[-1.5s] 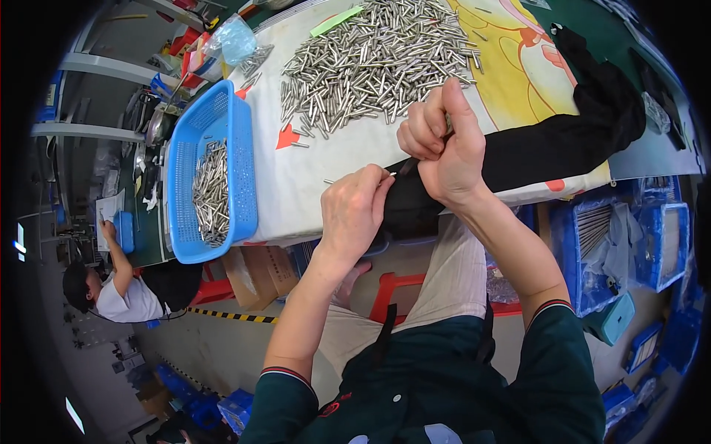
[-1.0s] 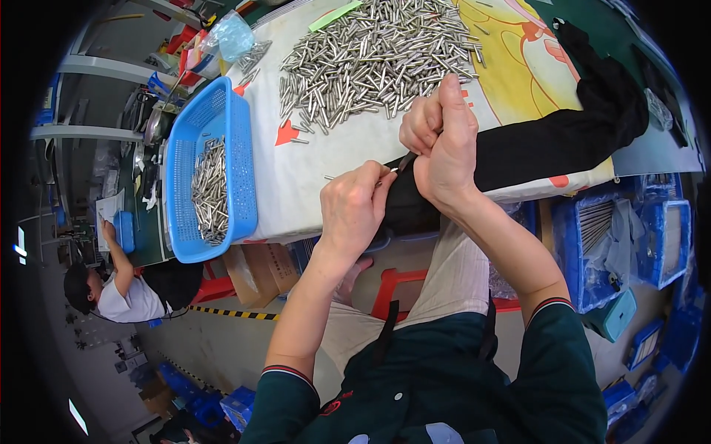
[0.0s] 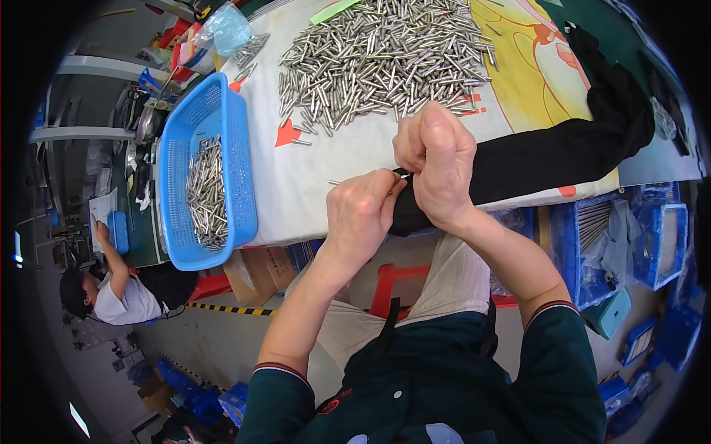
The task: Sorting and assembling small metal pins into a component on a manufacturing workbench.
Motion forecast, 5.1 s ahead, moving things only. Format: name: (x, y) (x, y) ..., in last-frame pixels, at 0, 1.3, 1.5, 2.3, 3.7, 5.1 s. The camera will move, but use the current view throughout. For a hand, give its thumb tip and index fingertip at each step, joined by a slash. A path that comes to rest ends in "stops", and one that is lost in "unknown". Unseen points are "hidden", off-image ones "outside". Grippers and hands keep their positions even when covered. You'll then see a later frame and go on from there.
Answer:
dark metal scraper blade with wrapped handle: (416, 162) (424, 152) (427, 152) (424, 156) (415, 160) (405, 174)
small silver metal pin: (336, 183) (345, 182) (349, 177) (389, 182) stops
left hand: (396, 185)/(386, 191) (335, 189)/(335, 177) (343, 184)/(340, 175) (382, 188)/(376, 186) (383, 190)/(376, 187) (384, 185)/(381, 179)
right hand: (428, 109)/(423, 152) (448, 82)/(445, 122) (450, 83)/(445, 122) (459, 91)/(448, 130) (434, 95)/(428, 138) (420, 114)/(424, 157)

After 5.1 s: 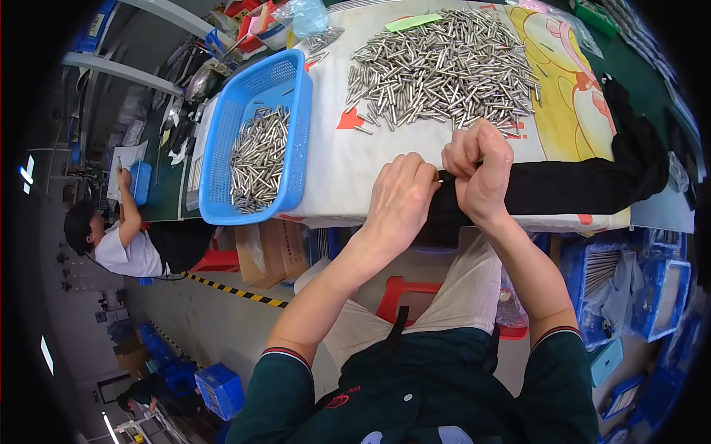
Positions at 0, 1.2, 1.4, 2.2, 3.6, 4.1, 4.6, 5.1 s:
small silver metal pin: (438, 182) (399, 146) (393, 146) hidden hidden hidden hidden hidden
left hand: (430, 184)/(430, 177) (386, 152)/(391, 148) (383, 154)/(389, 151) (355, 132)/(360, 118) (369, 142)/(373, 132) (366, 146)/(364, 140) (372, 140)/(374, 131) (370, 135)/(370, 129)

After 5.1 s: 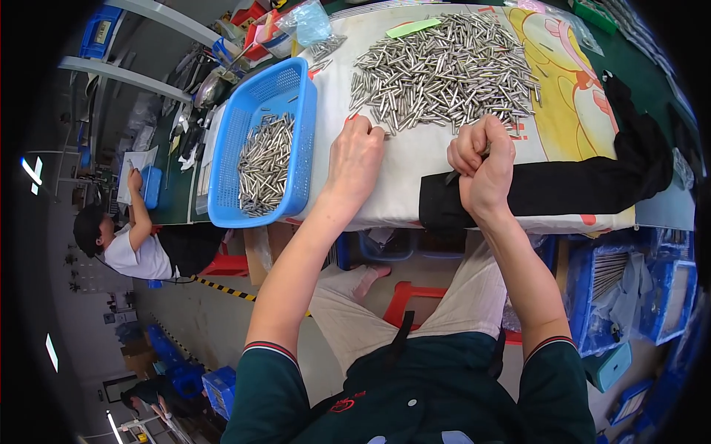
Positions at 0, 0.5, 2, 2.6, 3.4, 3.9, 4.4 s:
small bunch of silver metal pins: (384, 135) (412, 147) (431, 180) (430, 184) stops
left hand: (374, 141)/(374, 134) (406, 151)/(416, 150) (420, 184)/(424, 176) stops

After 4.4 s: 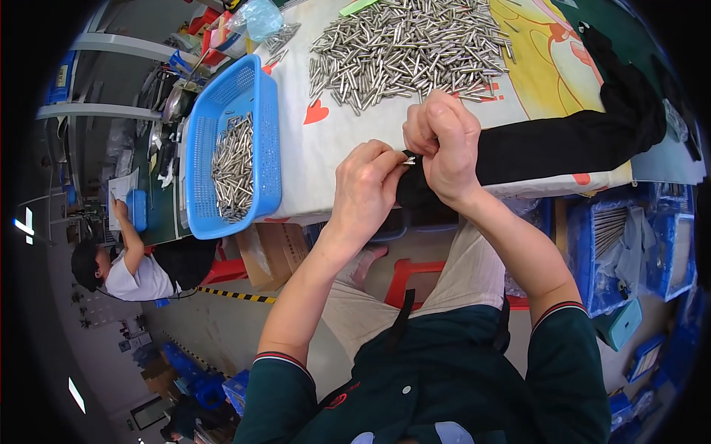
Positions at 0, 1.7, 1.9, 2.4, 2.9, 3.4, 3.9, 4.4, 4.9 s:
dark metal scraper blade with wrapped handle: (431, 149) hidden (437, 144) (429, 148) (438, 138) (456, 130) (454, 131) (442, 148) (439, 148)
left hand: (394, 166)/(397, 157) (397, 171)/(397, 163) (397, 171)/(396, 164) (398, 172)/(397, 165) (397, 172)/(396, 164) (397, 172)/(396, 163) (397, 176)/(396, 168) stops

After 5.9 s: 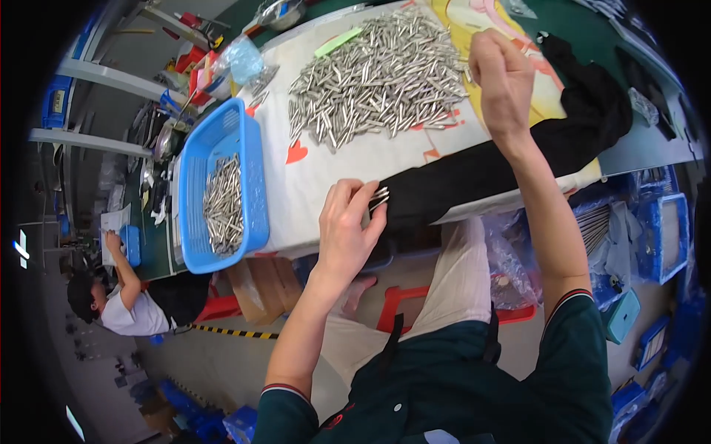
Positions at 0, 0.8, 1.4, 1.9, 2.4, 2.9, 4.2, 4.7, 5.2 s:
dark metal scraper blade with wrapped handle: (442, 124) (490, 62) stops
small bunch of silver metal pins: (379, 198) (354, 130) (336, 85) (348, 83) (353, 88) (369, 88) (366, 102) (346, 99) (350, 102)
left hand: (374, 207)/(371, 190) (372, 194)/(372, 193) (334, 86)/(345, 88) (345, 89)/(356, 87) (354, 98)/(347, 81) (355, 103)/(346, 75) (364, 109)/(366, 98) (339, 100)/(350, 96) (335, 101)/(351, 97)
right hand: (474, 40)/(471, 66) (380, 94)/(379, 84) (342, 72)/(338, 73) (356, 85)/(341, 77) (347, 84)/(361, 95) (352, 80)/(375, 98) (350, 94)/(371, 110) (348, 96)/(347, 91) (355, 94)/(349, 91)

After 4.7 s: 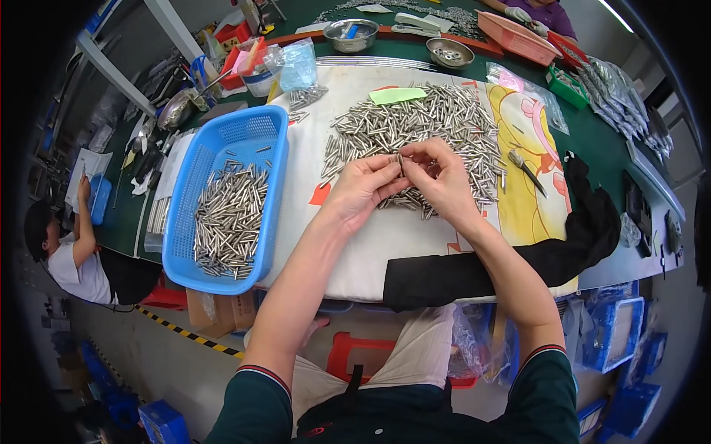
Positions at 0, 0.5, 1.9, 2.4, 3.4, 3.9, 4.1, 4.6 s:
few silver metal pins: hidden hidden hidden hidden hidden (377, 145) (387, 146) (396, 156)
left hand: (393, 162)/(403, 161) (389, 161)/(405, 164) (340, 201)/(340, 196) (355, 205)/(349, 203) (347, 195)/(349, 194) (374, 145)/(372, 142) (382, 148)/(383, 145) (390, 158)/(392, 151)

